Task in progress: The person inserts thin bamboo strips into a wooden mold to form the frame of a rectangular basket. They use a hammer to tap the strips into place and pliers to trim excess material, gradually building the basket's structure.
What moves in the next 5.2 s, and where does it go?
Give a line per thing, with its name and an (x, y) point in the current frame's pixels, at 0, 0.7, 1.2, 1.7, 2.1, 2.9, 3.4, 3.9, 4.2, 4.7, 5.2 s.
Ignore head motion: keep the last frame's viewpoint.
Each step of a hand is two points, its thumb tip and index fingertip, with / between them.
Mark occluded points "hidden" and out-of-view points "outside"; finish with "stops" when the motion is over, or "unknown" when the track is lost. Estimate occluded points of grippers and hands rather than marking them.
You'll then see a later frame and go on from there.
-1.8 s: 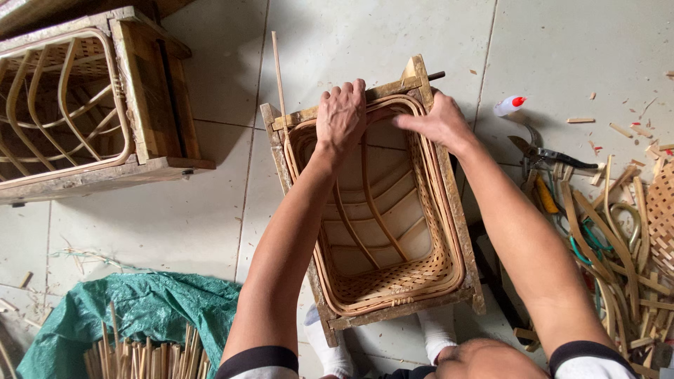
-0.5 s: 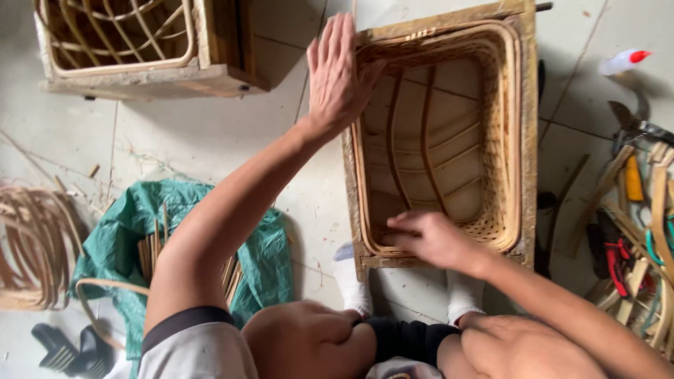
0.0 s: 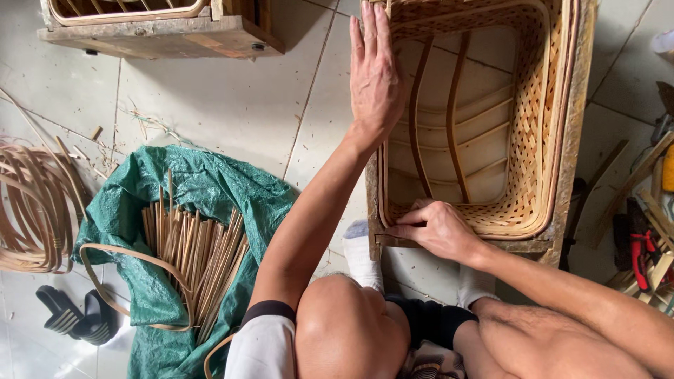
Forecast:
wooden mold with woven basket: (476, 118) (470, 116) (470, 111) (471, 109) (474, 105) (473, 104) (463, 112) (464, 108) (462, 105) (463, 110) (430, 112)
long bamboo rim strip: (557, 118) (554, 87) (551, 116) (550, 143) (553, 165) (544, 102) (543, 160) (557, 102) (555, 100) (552, 113) (514, 105)
left hand: (385, 57)/(375, 6) (381, 67)/(370, 11) (382, 64)/(353, 12) (383, 21)/outside (381, 28)/(358, 3) (383, 28)/outside (378, 34)/outside (375, 33)/outside (413, 8)/outside (430, 5)/outside outside
right hand: (395, 231)/(395, 224) (416, 77)/(408, 39) outside outside outside (418, 254)/(407, 221) (476, 71)/(496, 31) outside outside outside outside

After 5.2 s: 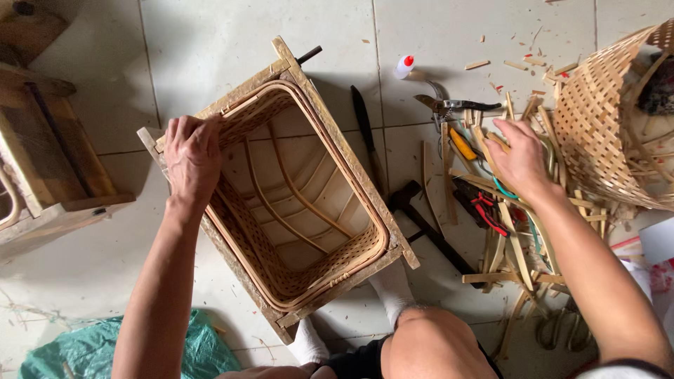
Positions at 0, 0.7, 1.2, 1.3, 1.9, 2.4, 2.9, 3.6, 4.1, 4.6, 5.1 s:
wooden mold with woven basket: (282, 192) (290, 185) (298, 183) (299, 182) (292, 186) (281, 188) (281, 186) (281, 177) (282, 184) (284, 188) (275, 184)
long bamboo rim strip: (340, 158) (343, 154) (353, 150) (352, 152) (345, 152) (331, 154) (331, 154) (325, 141) (335, 150) (343, 174) (325, 139)
pruning shears with yellow and black handles: (443, 109) (443, 109) (468, 102) (485, 111) (322, 173) (267, 163) (254, 148) (259, 137) (470, 90) (480, 99) (480, 99)
left hand: (216, 123)/(219, 114) (222, 120)/(223, 108) (225, 122)/(233, 98) (225, 123)/(233, 100) (225, 130)/(228, 105) (224, 128)/(223, 105) (229, 128)/(225, 104) (224, 129)/(220, 100) (228, 125)/(235, 100) (238, 126)/(221, 111) (239, 137)/(221, 114)
right hand: (488, 145)/(496, 122) (466, 131)/(486, 86) (471, 111)/(499, 108) (496, 97)/(504, 104) (363, 188)/(353, 162) (284, 183)/(293, 186) (270, 172)/(279, 159) (272, 162)/(284, 168) (461, 112)/(494, 83) (304, 140)/(300, 130) (239, 110)/(257, 106)

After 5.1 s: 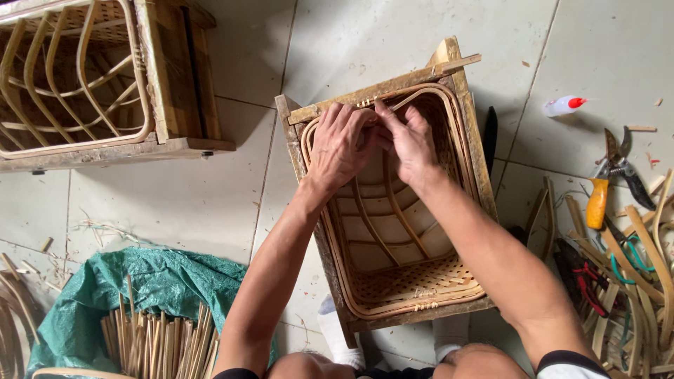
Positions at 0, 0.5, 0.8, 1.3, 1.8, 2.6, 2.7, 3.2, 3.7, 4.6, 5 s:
long bamboo rim strip: (460, 168) (455, 148) (456, 150) (473, 215) (469, 193) (462, 179) stops
dark hammer: (532, 330) (532, 330) (532, 330) (532, 330) (532, 330) (532, 330) (532, 330) (532, 330) (532, 330) (532, 330) (527, 287)
left hand: (373, 138)/(372, 113) (371, 130)/(378, 120) (378, 135)/(378, 120) (375, 133)/(376, 126) (380, 128)/(383, 118) (379, 129)/(376, 127) (379, 129)/(377, 126) (377, 126)/(373, 128) (376, 124)/(372, 127) (378, 125)/(382, 121) (374, 129)/(367, 127)
right hand: (378, 110)/(391, 109) (385, 109)/(393, 109) (382, 112)/(390, 114) (423, 127)/(449, 88) (439, 113)/(444, 97) (491, 281)/(490, 278) (497, 298)/(493, 287) (491, 300)/(496, 290) (488, 294)/(489, 282) (527, 240)/(525, 231) (517, 276)/(519, 259)

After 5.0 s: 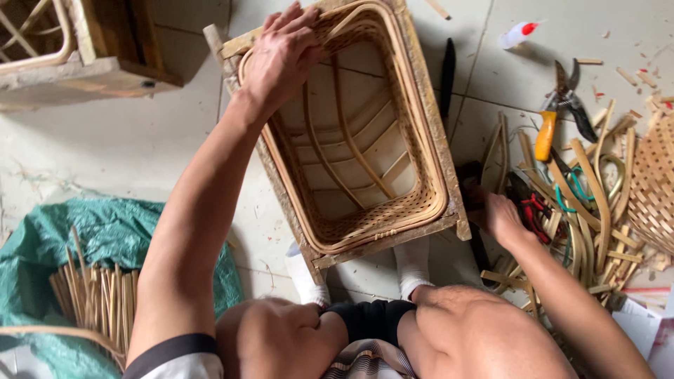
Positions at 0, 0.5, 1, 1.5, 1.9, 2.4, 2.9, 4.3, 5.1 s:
wooden mold with woven basket: (343, 126) (343, 126) (339, 137) (344, 131) (340, 137) (339, 134) (339, 138) (356, 119) (349, 129)
long bamboo rim strip: (415, 105) (415, 105) (407, 116) (417, 109) (411, 110) (405, 110) (402, 115) (421, 96) (423, 92)
dark hammer: (476, 219) (540, 237) (434, 278) (504, 255) (466, 145) (326, 4) (293, 26) (371, 238) (454, 178)
left hand: (318, 53)/(310, 51) (320, 48)/(312, 46) (310, 49)/(307, 44) (324, 51)/(318, 47) (311, 48)/(308, 46) (305, 58)/(301, 54) (303, 64)/(306, 51) (328, 40)/(327, 23) (327, 42)/(320, 36)
right hand: (469, 214)/(470, 198) (530, 220)/(537, 221) (425, 271)/(415, 246) (495, 246)/(496, 228) (473, 118)/(468, 131) outside/(358, 17) (332, 6)/(345, 22) (360, 227)/(359, 206) (458, 182)/(461, 162)

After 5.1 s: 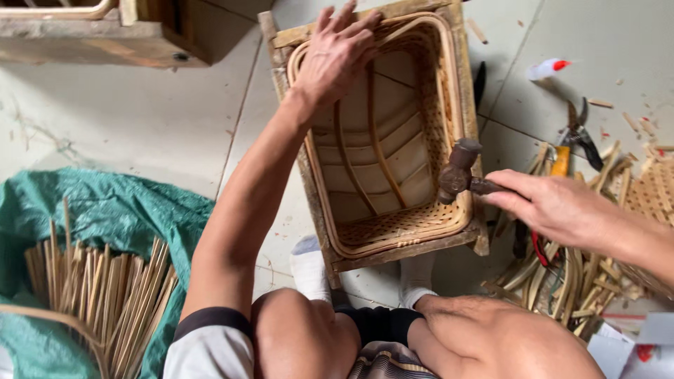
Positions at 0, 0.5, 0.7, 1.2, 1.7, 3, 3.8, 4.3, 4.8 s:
wooden mold with woven basket: (377, 137) (373, 133) (378, 139) (385, 128) (380, 139) (371, 150) (371, 163) (379, 158) (385, 150)
long bamboo rim strip: (456, 114) (452, 118) (453, 120) (458, 112) (448, 121) (437, 124) (436, 132) (438, 122) (443, 130)
dark hammer: (527, 198) (521, 215) (501, 229) (440, 237) (407, 290) (507, 231) (511, 233) stops
left hand: (374, 50)/(367, 43) (371, 52)/(364, 48) (373, 53)/(363, 49) (377, 46)/(368, 43) (363, 48)/(360, 42) (339, 63)/(332, 65) (340, 73)/(335, 64) stops
right hand: (488, 202)/(487, 184) (476, 219)/(469, 192) (455, 222)/(452, 203) (404, 241)/(400, 213) (374, 298)/(358, 265) (496, 227)/(508, 212) (301, 183)/(311, 163) (299, 172)/(290, 159) (307, 173)/(294, 164)

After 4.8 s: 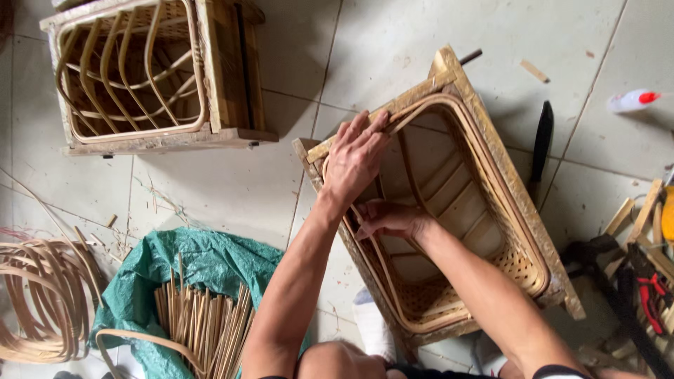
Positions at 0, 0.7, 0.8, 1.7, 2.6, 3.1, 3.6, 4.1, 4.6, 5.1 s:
wooden mold with woven basket: (434, 211) (435, 224) (438, 221) (438, 214) (418, 209) (409, 215) (406, 203) (408, 206) (413, 207) (415, 206)
long bamboo rim strip: (497, 189) (502, 206) (506, 203) (495, 201) (482, 182) (466, 188) (467, 175) (503, 241) (498, 242) (496, 237)
curved bamboo scrap strip: hidden hidden hidden hidden hidden outside outside (493, 203) (477, 209) (473, 210)
left hand: (382, 142)/(381, 138) (382, 146)/(378, 117) (382, 147)/(379, 117) (383, 139)/(382, 118) (373, 146)/(378, 125) (373, 138)/(374, 122) (364, 130)/(364, 110) (370, 132)/(370, 112) (370, 133)/(374, 111) (373, 134)/(391, 108)
right hand: (359, 232)/(348, 222) (499, 169)/(462, 156) (499, 168)/(465, 155) (489, 173)/(463, 160) (539, 176)/(544, 140) (673, 264)/outside outside (443, 124)/(436, 96) (413, 145)/(404, 122) (407, 149)/(398, 131)

